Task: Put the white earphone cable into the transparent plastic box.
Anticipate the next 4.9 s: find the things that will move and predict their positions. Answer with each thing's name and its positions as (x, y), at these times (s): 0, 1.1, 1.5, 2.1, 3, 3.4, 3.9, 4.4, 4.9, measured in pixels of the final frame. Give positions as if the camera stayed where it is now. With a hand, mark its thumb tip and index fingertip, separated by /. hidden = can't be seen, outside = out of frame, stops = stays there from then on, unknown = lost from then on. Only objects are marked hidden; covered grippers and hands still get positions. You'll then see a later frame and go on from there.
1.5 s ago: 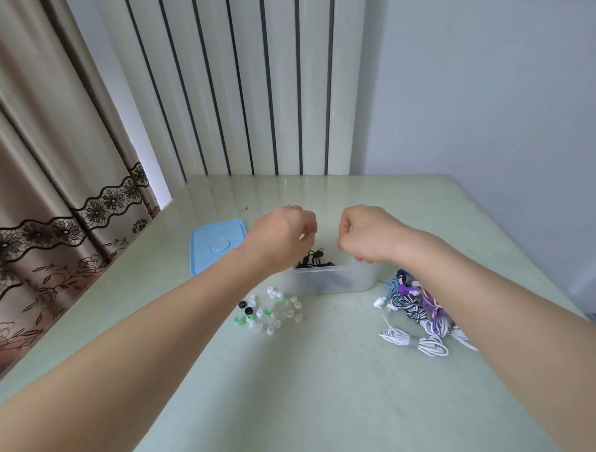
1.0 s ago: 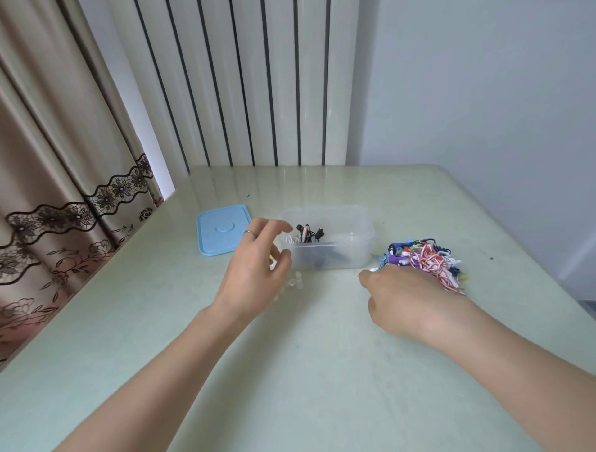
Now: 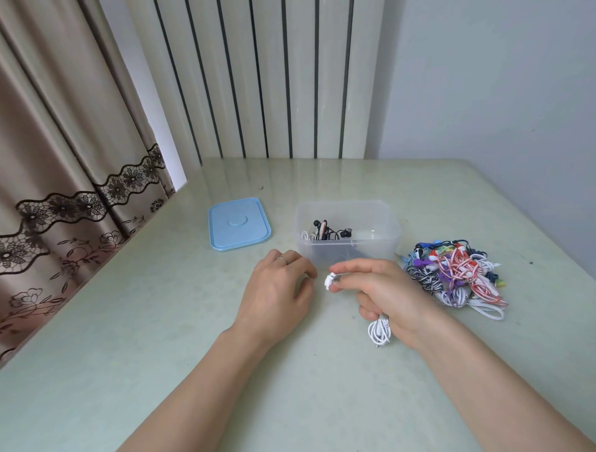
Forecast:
white silicone ear tip: hidden hidden (313, 277) (323, 271) (330, 277) (331, 279) (340, 295) (337, 302) (334, 292)
left hand: (303, 278)/(311, 277) (302, 286)/(303, 280) (308, 281)/(311, 277) (325, 276)/(322, 275) (328, 280)/(332, 278) (327, 281)/(329, 279) (306, 284)/(316, 276) (312, 285)/(315, 272) (314, 286)/(316, 284)
right hand: (337, 284)/(330, 269) (343, 279)/(338, 274) (345, 277)/(331, 274) (337, 271)/(336, 267) (341, 275)/(341, 271) (340, 279)/(340, 275) (342, 278)/(334, 275) (341, 278)/(333, 277) (343, 272)/(340, 272)

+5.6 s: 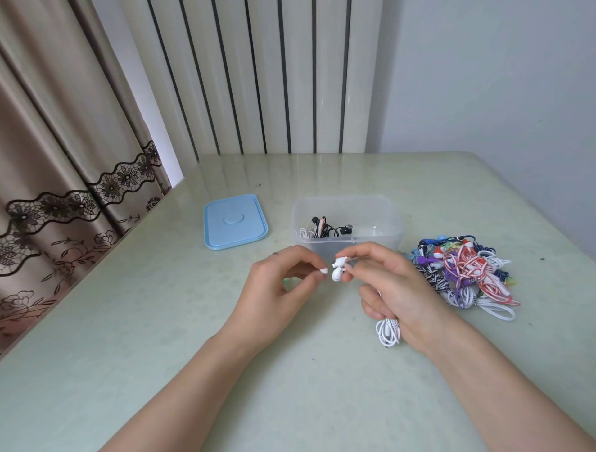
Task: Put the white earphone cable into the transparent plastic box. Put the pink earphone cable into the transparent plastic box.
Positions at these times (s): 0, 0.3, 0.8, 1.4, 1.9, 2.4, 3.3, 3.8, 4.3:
white earphone cable: (387, 330) (386, 329) (384, 331) (384, 327) (384, 328) (384, 329) (356, 203) (346, 226) (346, 226)
pink earphone cable: (473, 267) (473, 267) (473, 267) (473, 267) (473, 267) (473, 267) (473, 267) (473, 267) (485, 282)
white silicone ear tip: (336, 278) (352, 297) (352, 297) hidden hidden hidden hidden hidden hidden
left hand: (319, 274)/(324, 271) (320, 274)/(324, 272) (320, 272)/(324, 270) (330, 273)/(335, 269) (332, 273)/(335, 272) (333, 273)/(334, 271) (309, 188)/(320, 186) (327, 214)/(329, 209) (375, 237)/(376, 234)
right hand: (346, 264)/(337, 262) (346, 263)/(336, 262) (342, 267)/(335, 268) (345, 270)/(343, 269) (342, 272)/(342, 273) (342, 272)/(340, 274) (344, 180)/(338, 182) (363, 182)/(360, 198) (464, 279)/(449, 253)

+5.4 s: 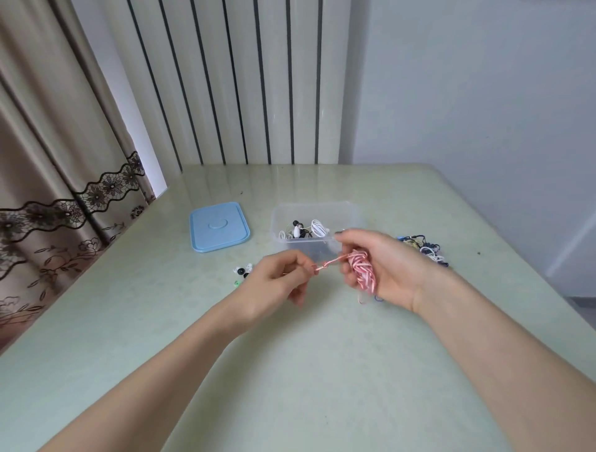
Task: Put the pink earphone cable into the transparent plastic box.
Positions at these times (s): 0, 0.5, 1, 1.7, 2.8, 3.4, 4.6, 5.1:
pink earphone cable: (361, 269) (306, 300) (287, 279) (290, 286) (302, 289) (302, 290) (304, 292) (308, 295)
white silicone ear tip: hidden hidden hidden (266, 289) (285, 277) (285, 274) (289, 274) (290, 275)
left hand: (306, 271)/(311, 277) (295, 286)/(302, 273) (269, 277)/(284, 262) (261, 292)/(267, 288) (285, 280)/(284, 278) (283, 279)/(282, 273) (287, 277)/(290, 271) (288, 277)/(286, 271)
right hand: (332, 241)/(342, 252) (320, 287)/(305, 270) (301, 284)/(294, 274) (301, 284)/(293, 280) (299, 273)/(299, 270) (298, 271)/(299, 268) (297, 274)/(299, 274) (300, 272)/(295, 276)

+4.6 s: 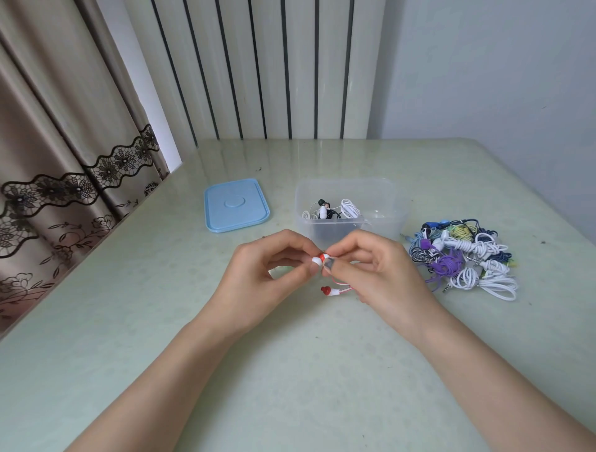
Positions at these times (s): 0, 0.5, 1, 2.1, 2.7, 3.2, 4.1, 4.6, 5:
pink earphone cable: (341, 286) (347, 291) (347, 291) (364, 309) (360, 307) stops
left hand: (315, 265)/(318, 258) (317, 265)/(314, 258) (313, 267)/(312, 261) (311, 252)/(313, 253) stops
right hand: (327, 261)/(329, 262) (331, 260)/(325, 264) (330, 261)/(324, 265) (331, 252)/(323, 262) (332, 250)/(330, 259) (333, 254)/(333, 266) stops

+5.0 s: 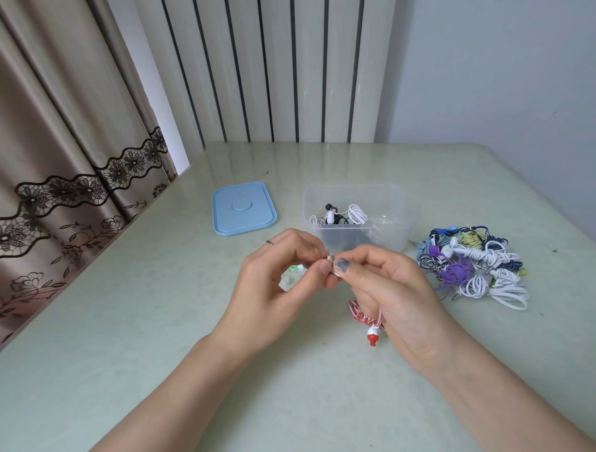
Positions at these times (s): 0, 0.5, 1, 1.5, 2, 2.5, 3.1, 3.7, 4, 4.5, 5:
pink earphone cable: (366, 317) (366, 315) (364, 316) (369, 315) (371, 319) (370, 322) (371, 316) (380, 318) (377, 318) stops
white silicone ear tip: (330, 258) (328, 261) (314, 266) (324, 257) (327, 271) (323, 281) (340, 252) (364, 234) (365, 233) hidden hidden
left hand: (323, 258)/(316, 267) (320, 259)/(321, 258) (322, 268)/(316, 266) (323, 258)/(326, 258) (316, 269)/(329, 269) (319, 279)/(325, 282) (318, 292)/(331, 275) (356, 301)/(351, 302) (349, 294)/(345, 293) (334, 274)/(330, 265) (276, 283)/(284, 272)
right hand: (341, 263)/(332, 273) (341, 266)/(325, 268) (336, 267)/(318, 271) (344, 265)/(325, 266) (339, 274)/(330, 275) (341, 271)/(334, 285) (355, 255)/(344, 259) (361, 246)/(355, 234) (361, 250)/(355, 234) (336, 263)/(334, 268) (350, 265)/(338, 255)

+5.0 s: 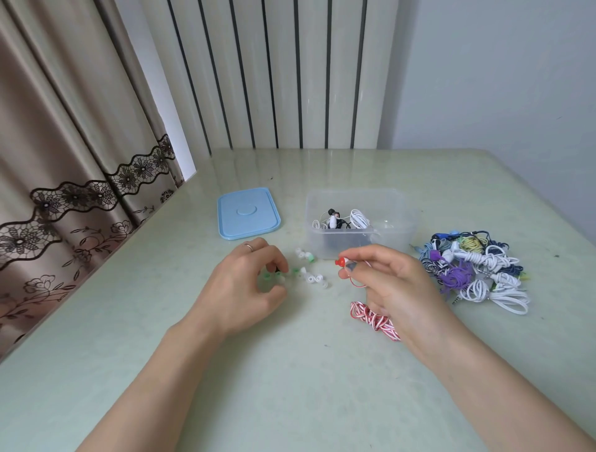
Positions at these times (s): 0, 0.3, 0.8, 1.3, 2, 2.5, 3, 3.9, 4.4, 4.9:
pink earphone cable: (374, 320) (373, 320) (373, 320) (374, 319) (373, 319) (372, 319) (374, 320) (373, 322) (367, 322) (362, 321)
white silicone ear tip: hidden hidden hidden hidden (319, 265) (329, 266) (331, 265) (330, 270) (334, 257) (334, 258)
left hand: (279, 286)/(287, 275) (299, 283)/(308, 270) (306, 276)/(310, 275) (305, 277)/(307, 276) (318, 265)/(315, 267) (327, 272)/(327, 269) (331, 267)/(335, 266) (329, 270)/(328, 266) (330, 259)/(330, 266) (332, 261)/(329, 269)
right hand: (352, 268)/(340, 258) (344, 272)/(338, 263) (340, 273)/(338, 266) (343, 273)/(339, 267) (342, 268)/(341, 264) (340, 267)/(338, 265) (344, 268)/(337, 265) (344, 271)/(342, 274) (345, 265)/(342, 272) (346, 263)/(334, 266)

